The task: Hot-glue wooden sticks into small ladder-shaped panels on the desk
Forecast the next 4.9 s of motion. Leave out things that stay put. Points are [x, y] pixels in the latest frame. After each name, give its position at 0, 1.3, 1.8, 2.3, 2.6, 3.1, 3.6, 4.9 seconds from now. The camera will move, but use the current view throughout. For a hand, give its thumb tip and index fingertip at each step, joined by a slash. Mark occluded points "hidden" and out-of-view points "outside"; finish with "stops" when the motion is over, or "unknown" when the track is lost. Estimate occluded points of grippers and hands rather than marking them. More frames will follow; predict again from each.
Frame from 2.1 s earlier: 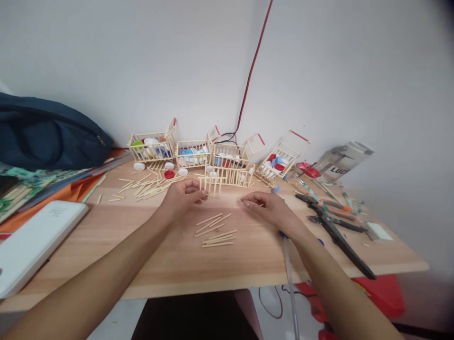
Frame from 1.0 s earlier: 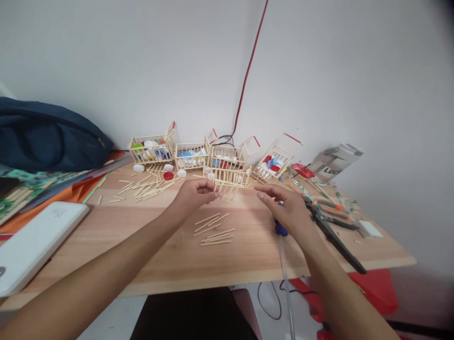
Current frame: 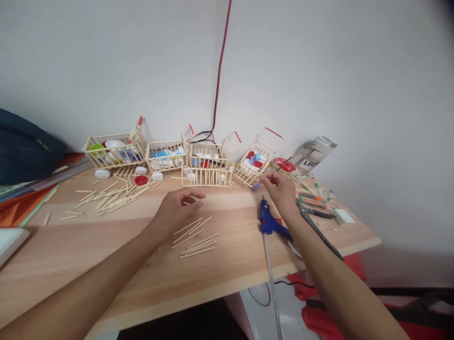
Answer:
small ladder-shaped stick panel: [255, 174] [251, 174] [228, 205] [208, 197] [193, 195] [181, 200] [172, 203] [172, 203]
left hand: [204, 203]/[204, 198] [204, 205]/[204, 202] [208, 202]/[208, 196] [196, 199]/[196, 196] [184, 198]/[182, 196] [172, 204]/[170, 200] [148, 202]/[157, 199] [117, 217]/[126, 213]
right hand: [263, 177]/[261, 180] [263, 174]/[264, 180] [246, 202]/[248, 207] [219, 192]/[222, 199] [207, 188]/[209, 195] [205, 199]/[214, 212] [208, 215]/[215, 227] unknown

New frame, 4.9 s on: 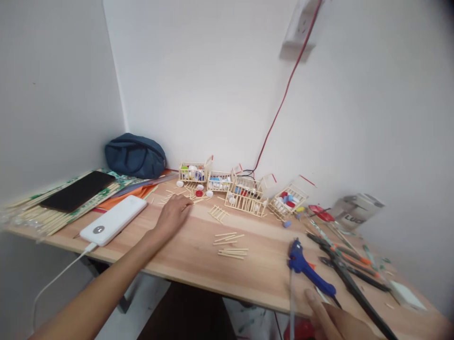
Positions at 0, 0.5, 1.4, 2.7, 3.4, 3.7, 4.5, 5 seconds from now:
bunch of long wooden sticks: [230, 245] [236, 245] [246, 244] [250, 247] [249, 248] [245, 242] [247, 236] [249, 233]
blue hot glue gun: [303, 264] [303, 264] [317, 257] [312, 252] stops
left hand: [192, 207]/[194, 208] [231, 255]/[234, 239] [236, 240]/[240, 244] [233, 243]/[243, 238] [231, 244]/[236, 244] [234, 240]/[241, 242] [236, 237]/[240, 239] [236, 229]/[246, 227]

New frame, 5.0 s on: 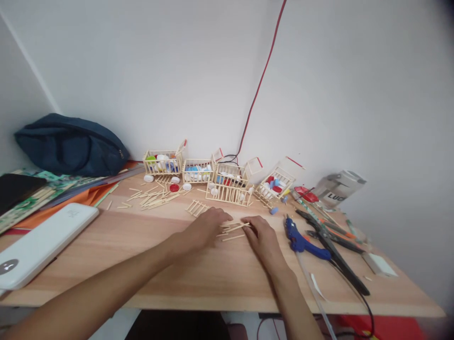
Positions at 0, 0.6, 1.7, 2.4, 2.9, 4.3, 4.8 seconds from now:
long wooden stick: hidden hidden [206, 228] [200, 223] [177, 228] [172, 216] [193, 213]
long wooden stick: hidden hidden [205, 236] [193, 248] [177, 242] stops
left hand: [219, 228]/[230, 223] [207, 241]/[210, 239] [188, 236]/[195, 235] [191, 229]/[194, 230] [165, 228]/[169, 231] [168, 218]/[177, 216] [194, 219]/[197, 213]
right hand: [247, 227]/[241, 222] [248, 224]/[248, 237] [235, 224]/[231, 220] [203, 241]/[204, 239] [204, 242]/[205, 248] [212, 228]/[217, 235] [209, 231]/[212, 242]

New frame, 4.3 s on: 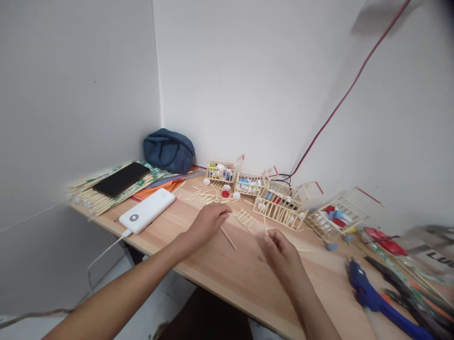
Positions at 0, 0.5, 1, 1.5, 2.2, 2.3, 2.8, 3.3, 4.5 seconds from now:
bunch of long wooden sticks: [302, 248] [302, 248] [302, 248] [302, 248] [302, 248] [286, 241] [281, 240] [294, 241] [304, 247]
long wooden stick: [228, 214] [251, 218] [256, 237] [235, 227] [238, 236] [238, 235] [236, 235] [239, 236] [237, 232]
left hand: [226, 216]/[232, 216] [250, 222]/[250, 218] [251, 225]/[244, 229] [228, 218]/[229, 220] [223, 227]/[223, 231] [224, 227]/[223, 231] [224, 228]/[223, 232] [228, 231]/[228, 235] [205, 201]/[207, 200]
right hand: [264, 237]/[267, 246] [261, 239]/[261, 250] [267, 237]/[265, 247] [261, 242]/[259, 242] [272, 244]/[263, 242] [285, 240]/[281, 245] [295, 245]/[286, 241] [305, 244]/[293, 234] [242, 243]/[238, 240]

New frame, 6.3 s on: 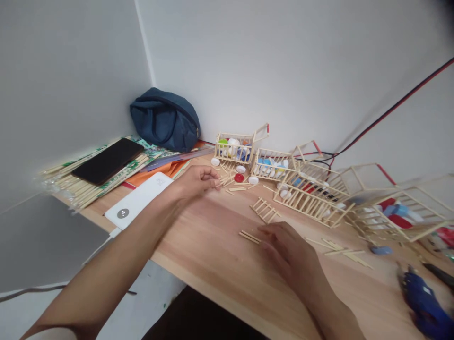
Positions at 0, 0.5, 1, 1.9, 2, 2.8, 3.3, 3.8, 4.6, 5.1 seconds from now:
long wooden stick: [253, 236] [270, 248] stops
long wooden stick: [251, 239] [268, 252] stops
bunch of short wooden sticks: [217, 182] [265, 222] [287, 227] [269, 225] [270, 225] [276, 228] [275, 227] [274, 231] stops
left hand: [223, 184]/[219, 183] [273, 226]/[265, 224] [230, 192]/[232, 191] [275, 235]/[269, 238] [272, 234]/[268, 239] [219, 182]/[215, 179] [214, 178]/[217, 178] [274, 222]/[267, 217] [232, 188]/[231, 185] [227, 187]/[229, 189]
right hand: [265, 240]/[259, 232] [278, 217]/[267, 213] [298, 215]/[292, 222] [276, 224]/[273, 211] [276, 223]/[271, 214] [286, 219]/[280, 218] [284, 219]/[278, 220] [283, 218]/[276, 217] [282, 219]/[276, 221] [281, 219]/[277, 223]

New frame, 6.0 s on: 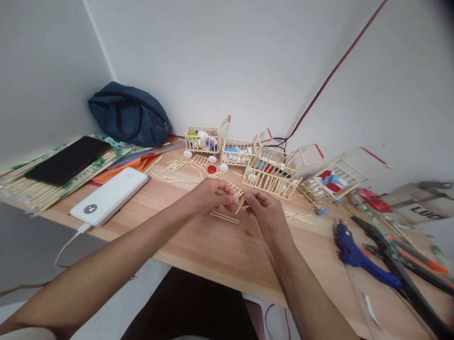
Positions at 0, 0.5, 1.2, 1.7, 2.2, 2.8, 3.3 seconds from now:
bunch of short wooden sticks: [240, 203] [237, 204] [235, 203] [235, 205] [236, 204] [232, 201] [231, 205]
left hand: [237, 200]/[232, 200] [250, 200]/[239, 202] [245, 199]/[239, 204] [245, 200]/[242, 206] [245, 202]/[242, 206] [241, 201]/[236, 204] [238, 205]/[233, 207]
right hand: [245, 193]/[242, 198] [244, 193]/[243, 197] [226, 221]/[237, 176] [229, 214]/[235, 181] [229, 215]/[233, 184] [229, 213]/[232, 187] [226, 216]/[229, 191]

